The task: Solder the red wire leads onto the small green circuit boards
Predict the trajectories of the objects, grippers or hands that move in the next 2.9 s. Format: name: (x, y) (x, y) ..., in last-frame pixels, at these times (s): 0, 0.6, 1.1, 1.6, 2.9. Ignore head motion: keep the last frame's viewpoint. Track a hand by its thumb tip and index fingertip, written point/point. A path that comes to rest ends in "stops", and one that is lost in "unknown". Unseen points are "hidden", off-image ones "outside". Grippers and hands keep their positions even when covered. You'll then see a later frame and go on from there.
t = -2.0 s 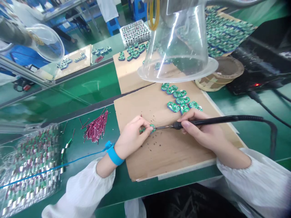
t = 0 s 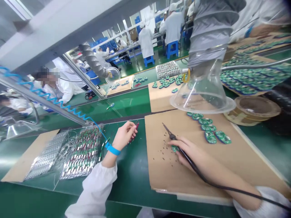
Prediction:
black soldering iron: (186, 156) (206, 152) (216, 151) (214, 154) (214, 155)
red wire lead: (136, 128) (168, 144) (170, 148) stops
left hand: (136, 127)/(137, 128) (169, 147)/(168, 149) (168, 150)/(167, 153) stops
right hand: (179, 152)/(170, 145) (192, 147)/(191, 136) (204, 146)/(204, 149) (201, 150)/(201, 151) (199, 152)/(200, 152)

